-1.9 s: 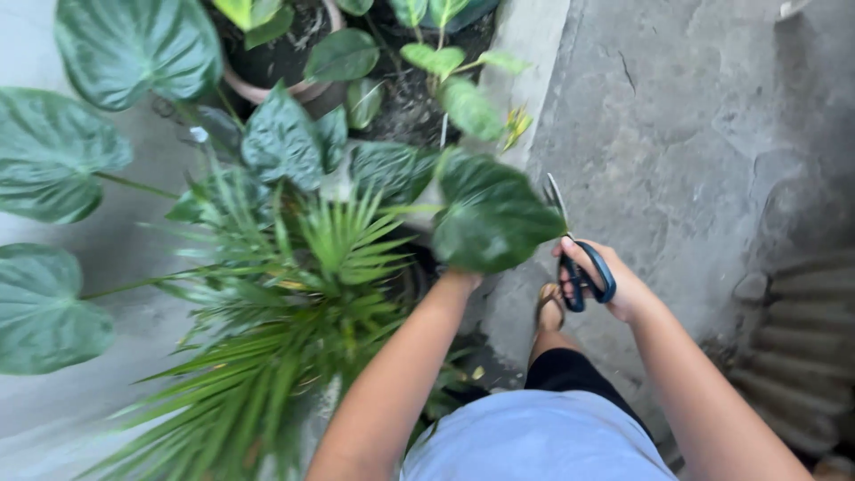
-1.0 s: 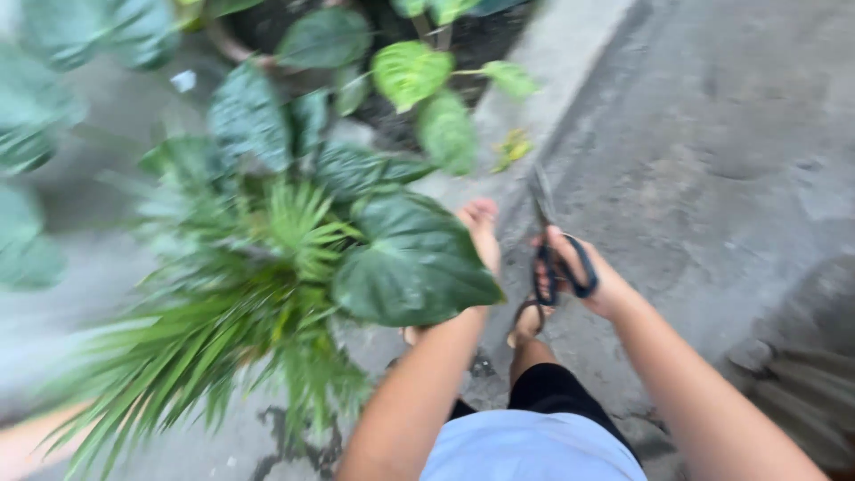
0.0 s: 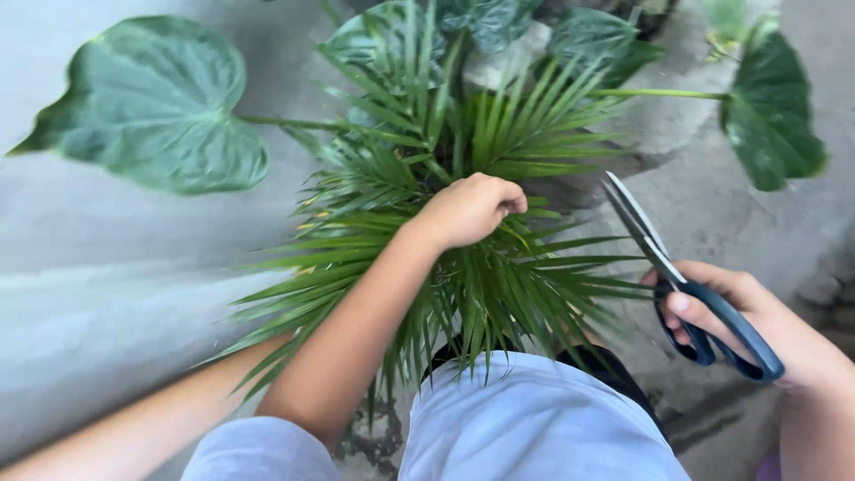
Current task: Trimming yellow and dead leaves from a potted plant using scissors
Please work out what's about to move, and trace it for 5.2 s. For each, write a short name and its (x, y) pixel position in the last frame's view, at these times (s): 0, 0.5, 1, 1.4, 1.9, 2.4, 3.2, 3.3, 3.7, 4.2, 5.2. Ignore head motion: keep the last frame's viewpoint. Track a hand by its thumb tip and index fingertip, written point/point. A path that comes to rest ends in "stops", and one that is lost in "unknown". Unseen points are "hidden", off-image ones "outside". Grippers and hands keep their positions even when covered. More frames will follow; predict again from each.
blue-handled scissors: (679, 281) (645, 284) (637, 243) (666, 229) (601, 236) (594, 234) (627, 246) (652, 241) (750, 224) outside (644, 261)
yellow-tipped leaf clipping: hidden hidden hidden (562, 171) (566, 179) (555, 182) (566, 167) (587, 155) (654, 105) (725, 52) hidden
left hand: (499, 207)/(523, 211) (506, 206)/(527, 214) (524, 175)/(543, 175) (525, 172)/(544, 184) (516, 190)/(550, 189) (513, 197)/(549, 193) (528, 184)/(560, 182) (558, 172)/(581, 168) (666, 180)/(678, 172) (729, 87)/(724, 66) (666, 251)/(673, 239)
right hand: (669, 299)/(645, 294) (622, 295)/(621, 301) (599, 269)/(625, 241) (632, 251)/(654, 241) (573, 255)/(582, 247) (570, 249)/(574, 246) (606, 269)/(613, 250) (629, 255)/(631, 257) (733, 194)/(723, 209) (844, 104)/(823, 122) (628, 258)/(623, 273)

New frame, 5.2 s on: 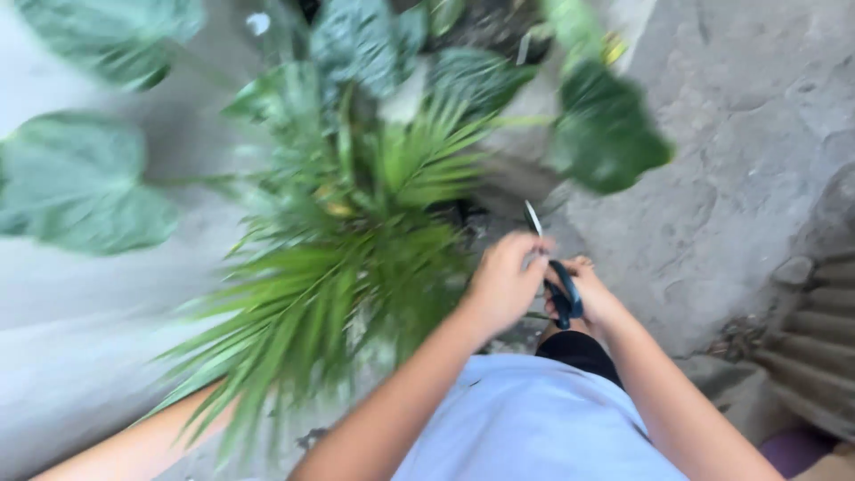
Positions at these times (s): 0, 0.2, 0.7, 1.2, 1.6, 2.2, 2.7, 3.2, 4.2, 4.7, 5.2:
blue-handled scissors: (553, 267) (521, 287) (585, 326) (459, 360) (446, 326) (440, 308) (438, 312) (441, 307) (444, 303) (448, 302) (457, 308)
small green leaf clipping: hidden hidden hidden hidden hidden hidden hidden hidden (424, 250) (424, 251) (415, 225)
left hand: (542, 259)/(549, 247) (485, 241)/(500, 233) (385, 260)/(399, 263) (405, 251)/(425, 244) (410, 255)/(426, 244) (406, 251)/(422, 238) (397, 255)/(431, 231) (402, 252)/(414, 252) (409, 252)/(432, 248) (408, 254)/(432, 249) (409, 233)/(435, 228)
right hand: (536, 266)/(539, 280) (499, 290)/(508, 298) (551, 345)/(575, 314) (437, 379)/(463, 375) (418, 344)/(459, 323) (411, 323)/(452, 306) (405, 327)/(450, 311) (415, 323)/(448, 306) (424, 317)/(447, 303) (434, 316)/(451, 302) (428, 324)/(457, 319)

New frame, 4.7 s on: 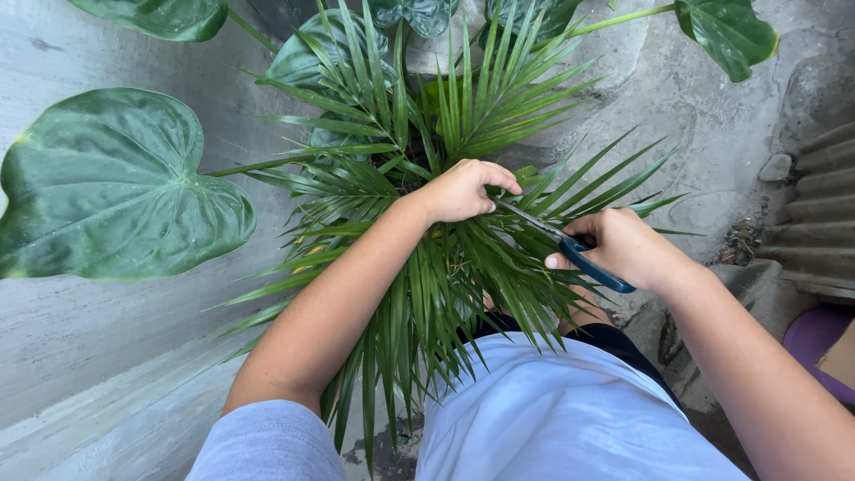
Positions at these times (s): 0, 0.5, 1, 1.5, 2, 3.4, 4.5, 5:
blue-handled scissors: (565, 240) (603, 235) (782, 137) outside outside (642, 307) (595, 303) (566, 293)
small green leaf clipping: (509, 198) (498, 170) (621, 75) outside hidden hidden hidden hidden
left hand: (490, 206)/(518, 194) (494, 180)/(522, 168) (598, 106)/(618, 98) outside outside (464, 219)/(479, 225) (468, 219)/(473, 226) (468, 212)/(468, 211)
right hand: (558, 257)/(562, 241) (579, 259)/(597, 250) (751, 171)/(745, 143) outside outside/(773, 0) (625, 337)/(620, 319) (572, 329)/(597, 331) (550, 323)/(585, 328)

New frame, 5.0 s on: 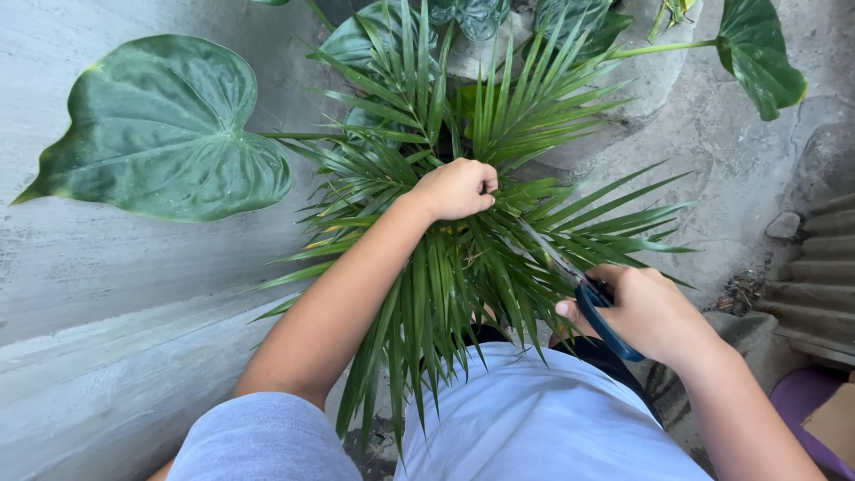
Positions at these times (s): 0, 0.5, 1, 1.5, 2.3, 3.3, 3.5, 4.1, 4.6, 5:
blue-handled scissors: (581, 282) (561, 270) (560, 259) (560, 257) (560, 258) (565, 259) (568, 257) (559, 253) stops
left hand: (491, 199)/(491, 199) (490, 204)/(485, 203) (493, 205)/(488, 207) (493, 208)/(485, 208) (487, 205)/(482, 208) (505, 181)/(539, 157) (503, 198)/(529, 189) (487, 211)/(499, 200) (486, 210)/(507, 187) (489, 208)/(504, 197)
right hand: (561, 308)/(595, 318) (535, 290)/(568, 270) (542, 280)/(569, 258) (545, 283)/(570, 259) (539, 278)/(565, 258) (545, 279)/(567, 259) (547, 281)/(573, 263) (542, 278)/(563, 256) stops

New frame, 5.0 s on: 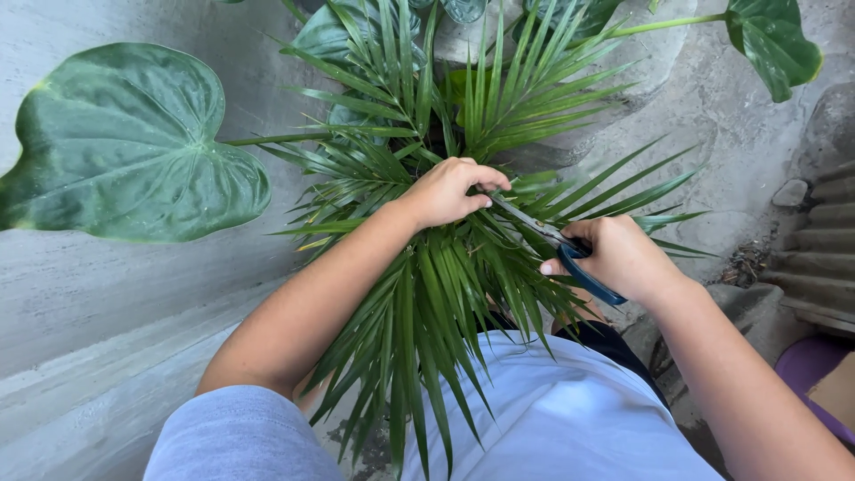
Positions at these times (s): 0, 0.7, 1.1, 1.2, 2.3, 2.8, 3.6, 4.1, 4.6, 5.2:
blue-handled scissors: (560, 243) (559, 243) (560, 240) (561, 239) (775, 145) outside outside outside (765, 236) (616, 159)
thin green leaf clipping: hidden (510, 199) (515, 198) (516, 199) (609, 107) outside hidden hidden hidden hidden
left hand: (487, 202)/(503, 190) (489, 204)/(500, 194) (489, 207)/(500, 195) (488, 211)/(500, 195) (603, 102)/(605, 102) outside (689, 6)/(677, 7) (808, 109)/(758, 78) (683, 406)/(654, 380) (525, 263)/(512, 272)
right hand: (546, 269)/(563, 245) (543, 268)/(560, 252) (546, 267)/(552, 257) (549, 266)/(555, 256) (768, 175)/(724, 166) outside outside outside (780, 250)/(746, 261) (630, 178)/(652, 142)

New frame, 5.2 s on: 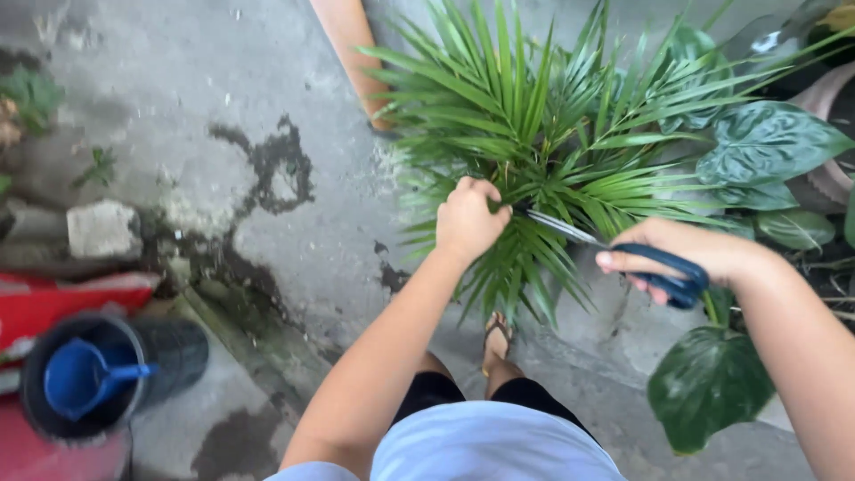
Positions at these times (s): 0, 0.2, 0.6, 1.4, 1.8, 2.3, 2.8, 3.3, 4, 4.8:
blue-handled scissors: (615, 250) (605, 222) (604, 197) (583, 210) (583, 210) (582, 208) (580, 213) (628, 270) outside outside
narrow green leaf clipping: hidden hidden (508, 200) (500, 205) (499, 209) (497, 210) (499, 213) (507, 269) outside (689, 352)
left hand: (509, 208)/(498, 203) (515, 201)/(494, 203) (496, 202)/(490, 214) (489, 203)/(478, 214) (487, 208)/(478, 217) (485, 210)/(475, 218) (486, 213)/(486, 220) (486, 267)/(480, 280) outside (684, 337)/(679, 340)
right hand: (598, 262)/(628, 280) (589, 236)/(627, 242) (592, 213)/(633, 213) (578, 211)/(583, 237) (576, 212)/(582, 236) (577, 217)/(584, 234) (578, 222)/(582, 238) (620, 299)/(606, 285) outside outside

